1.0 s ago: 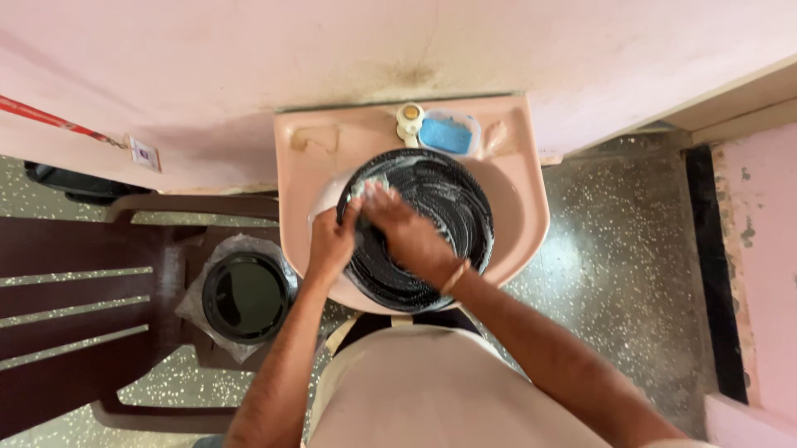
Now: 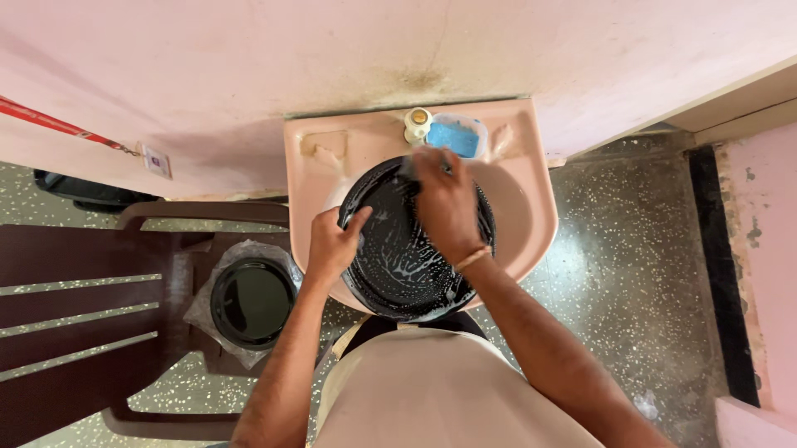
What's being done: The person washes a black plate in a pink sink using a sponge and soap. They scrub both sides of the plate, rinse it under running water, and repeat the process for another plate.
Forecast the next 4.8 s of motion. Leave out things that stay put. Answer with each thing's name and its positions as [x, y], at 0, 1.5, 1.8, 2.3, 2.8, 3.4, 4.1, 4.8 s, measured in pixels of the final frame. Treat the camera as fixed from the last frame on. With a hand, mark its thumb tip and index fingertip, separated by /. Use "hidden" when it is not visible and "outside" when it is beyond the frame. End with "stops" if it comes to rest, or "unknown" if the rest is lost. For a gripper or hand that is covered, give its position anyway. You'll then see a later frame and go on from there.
round black plate: [416, 239] [406, 232] [398, 225] [391, 209] [424, 178] [418, 210] [411, 244] [417, 238]
soapy green sponge: [423, 165] [368, 236] [421, 177] [392, 257] [481, 186] [513, 189] [410, 184] [382, 203]
left hand: [371, 212]/[360, 221] [355, 196]/[342, 221] [354, 199]/[338, 223] [337, 191]/[330, 211] [341, 179]/[358, 179] [374, 220]/[375, 206] [389, 238]/[386, 229] [354, 196]/[372, 212]
right hand: [434, 188]/[414, 157] [379, 264]/[352, 248] [437, 203]/[414, 175] [404, 291]/[391, 260] [464, 190]/[458, 184] [514, 189]/[512, 175] [408, 219]/[393, 198] [397, 232]/[382, 196]

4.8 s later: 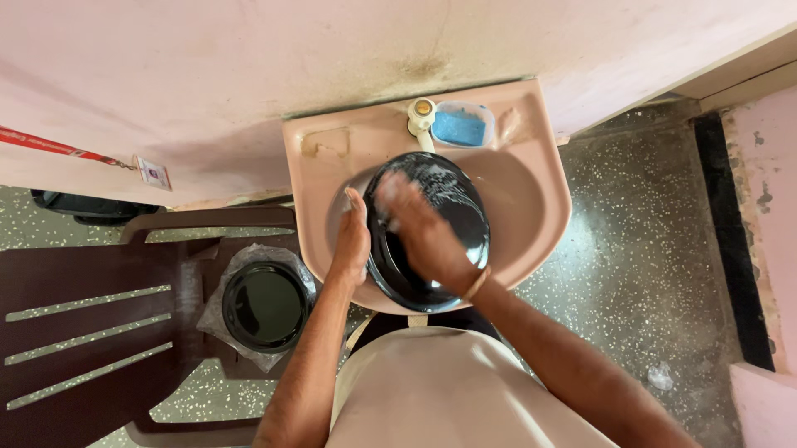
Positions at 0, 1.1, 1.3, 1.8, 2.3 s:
round black plate: [426, 231] [420, 209] [415, 212] [406, 213] [411, 230]
soapy green sponge: [389, 199] [429, 209] [445, 191] [403, 199] [424, 164]
left hand: [358, 193]/[377, 207] [387, 211]/[382, 202] [384, 211]/[380, 203] [369, 215]/[368, 208] [380, 225]/[377, 216]
right hand: [405, 228]/[388, 193] [452, 232]/[428, 198] [438, 222]/[424, 184] [432, 208]/[406, 182] [424, 186]/[404, 157]

